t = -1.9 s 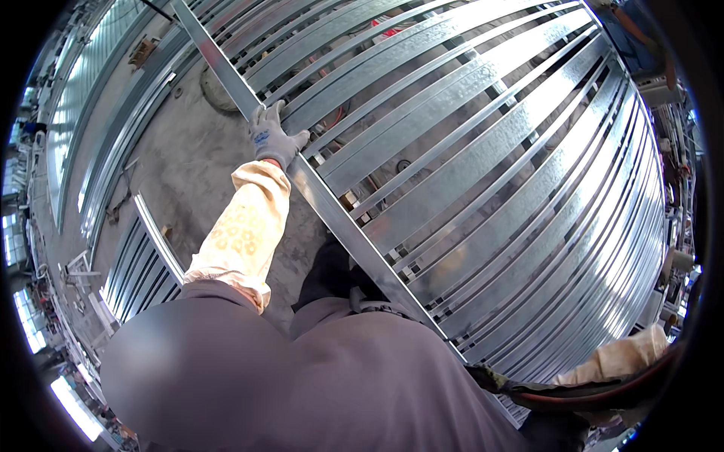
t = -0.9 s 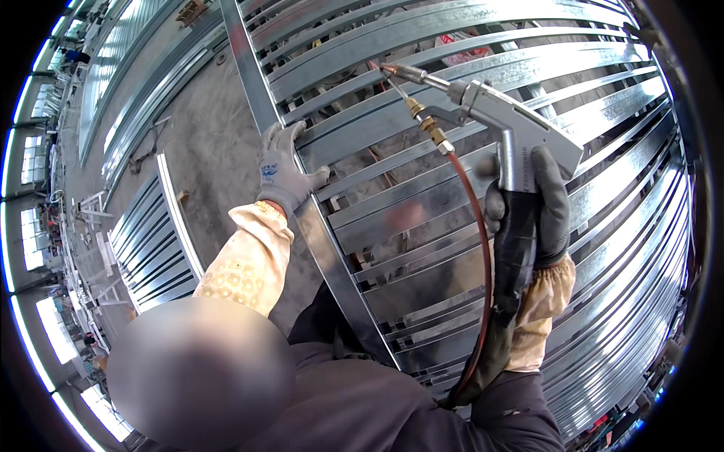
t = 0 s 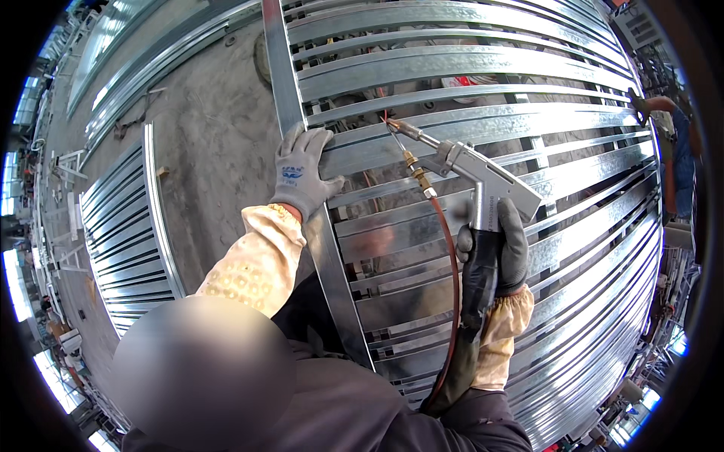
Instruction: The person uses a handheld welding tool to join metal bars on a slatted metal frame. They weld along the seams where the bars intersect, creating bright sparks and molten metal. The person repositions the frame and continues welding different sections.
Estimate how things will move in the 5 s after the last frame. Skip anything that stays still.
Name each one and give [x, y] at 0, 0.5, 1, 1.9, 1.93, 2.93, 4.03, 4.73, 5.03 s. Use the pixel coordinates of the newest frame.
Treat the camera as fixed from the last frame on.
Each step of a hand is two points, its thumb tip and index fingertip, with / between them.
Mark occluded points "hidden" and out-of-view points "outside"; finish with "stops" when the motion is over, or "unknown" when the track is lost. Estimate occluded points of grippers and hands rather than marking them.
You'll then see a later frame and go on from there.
silver handheld laser welding gun: [489, 184] [482, 186] [480, 187] [434, 180] [430, 179] [402, 171] [400, 173] stops
left hand: [336, 179]/[329, 134] [334, 181]/[326, 146] [334, 180]/[325, 151] [375, 214]/[354, 190] [374, 216]/[354, 191] [373, 210]/[366, 172] [381, 214]/[369, 176] [385, 219]/[381, 187] [383, 230]/[382, 195]
right hand: [505, 200]/[476, 192] [501, 203]/[469, 199] [496, 202]/[466, 201] [443, 193]/[421, 202] [439, 191]/[419, 201] [409, 182]/[395, 192] [402, 190]/[393, 185] [402, 195]/[393, 189] [402, 195]/[394, 189]

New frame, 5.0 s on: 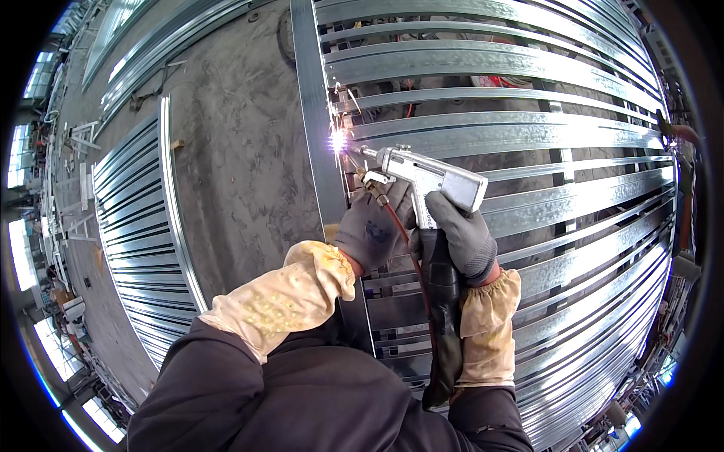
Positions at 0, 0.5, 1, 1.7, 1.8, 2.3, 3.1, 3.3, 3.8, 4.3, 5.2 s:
silver handheld laser welding gun: [428, 181] [428, 185] [429, 191] [429, 207] [429, 209] [430, 215] [439, 226] [448, 206] [424, 180] stops
left hand: [403, 229]/[406, 194] [381, 276]/[391, 249] [313, 186]/[305, 161] [306, 102]/[315, 108] [307, 102]/[313, 107] [307, 97]/[312, 109] stops
right hand: [430, 201]/[421, 192] [433, 202]/[419, 207] [435, 203]/[417, 212] [434, 216]/[416, 227] [434, 218]/[417, 229] [432, 229]/[417, 230] [443, 240]/[428, 234] [453, 220]/[431, 226] [425, 195]/[410, 202] [423, 192]/[410, 198] [421, 202]/[410, 201]

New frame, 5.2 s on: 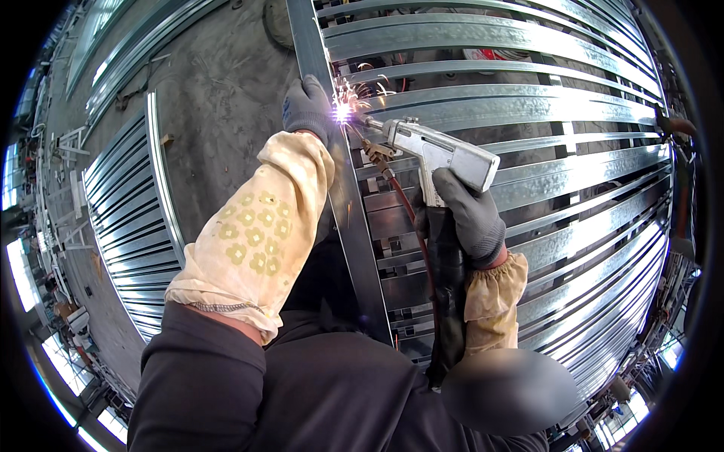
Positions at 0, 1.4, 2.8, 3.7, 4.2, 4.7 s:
silver handheld laser welding gun: [436, 157] [437, 171] [440, 190] [439, 204] stops
right hand: [437, 174]/[423, 174] [438, 187]/[425, 183] [440, 203]/[425, 210] [440, 220]/[425, 220] stops

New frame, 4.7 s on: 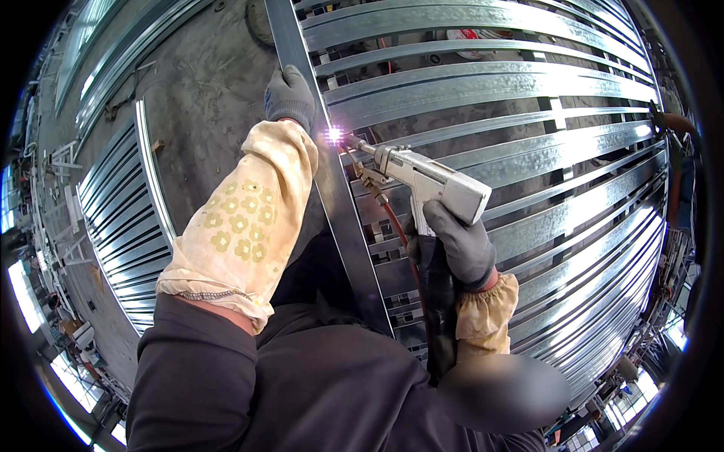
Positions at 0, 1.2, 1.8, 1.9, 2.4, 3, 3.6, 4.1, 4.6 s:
silver handheld laser welding gun: [428, 188] [417, 135] [417, 136] [417, 137] [419, 140] [420, 143] [421, 148] stops
right hand: [427, 203]/[416, 201] [420, 151]/[406, 150] [419, 150]/[404, 150] [419, 150]/[404, 151] [420, 154]/[406, 155] [421, 156]/[407, 160] [422, 165]/[410, 168] [424, 172]/[411, 169] [426, 166]/[409, 178]

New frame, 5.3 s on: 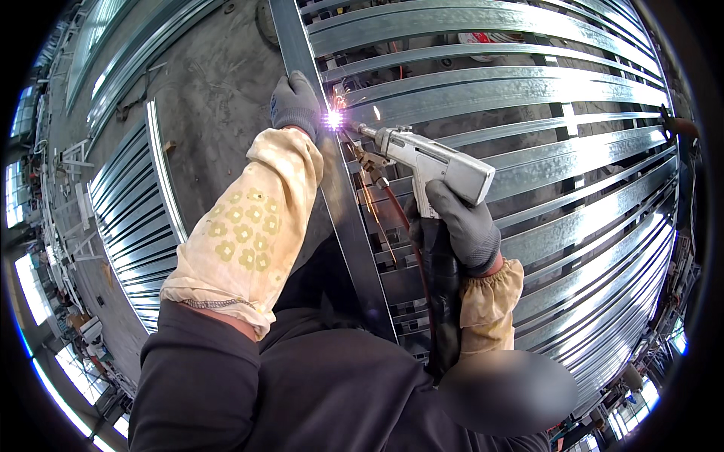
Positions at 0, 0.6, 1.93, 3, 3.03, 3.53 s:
silver handheld laser welding gun: [429, 166] [431, 172] [433, 182] [434, 188] stops
right hand: [432, 181]/[416, 193] [434, 186]/[417, 193] [432, 200]/[417, 192] [434, 204]/[420, 201] [435, 203]/[420, 206] [434, 209]/[422, 201]

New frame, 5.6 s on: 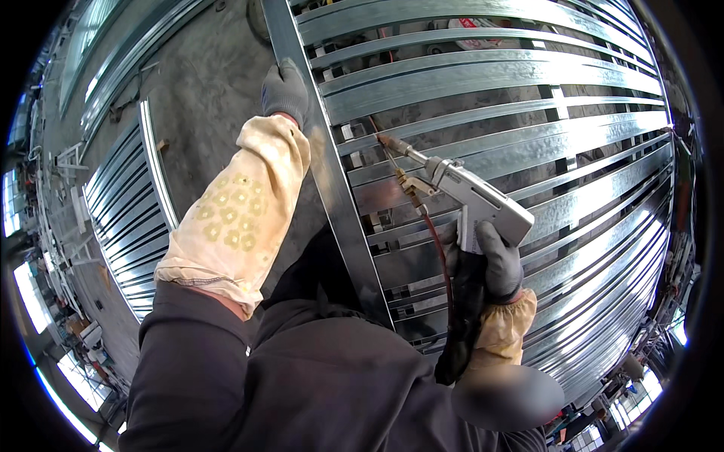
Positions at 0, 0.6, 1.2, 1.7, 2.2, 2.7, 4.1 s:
silver handheld laser welding gun: [475, 205] [440, 221] [430, 204] [429, 200] [429, 203] [431, 206] [432, 219]
left hand: [287, 59]/[291, 71] [396, 131]/[412, 64] [395, 123]/[416, 65] stops
right hand: [482, 221]/[460, 215] [439, 238]/[427, 211] [432, 221]/[419, 192] [428, 220]/[416, 197] [428, 220]/[416, 198] [432, 220]/[417, 204] [435, 234]/[420, 219]

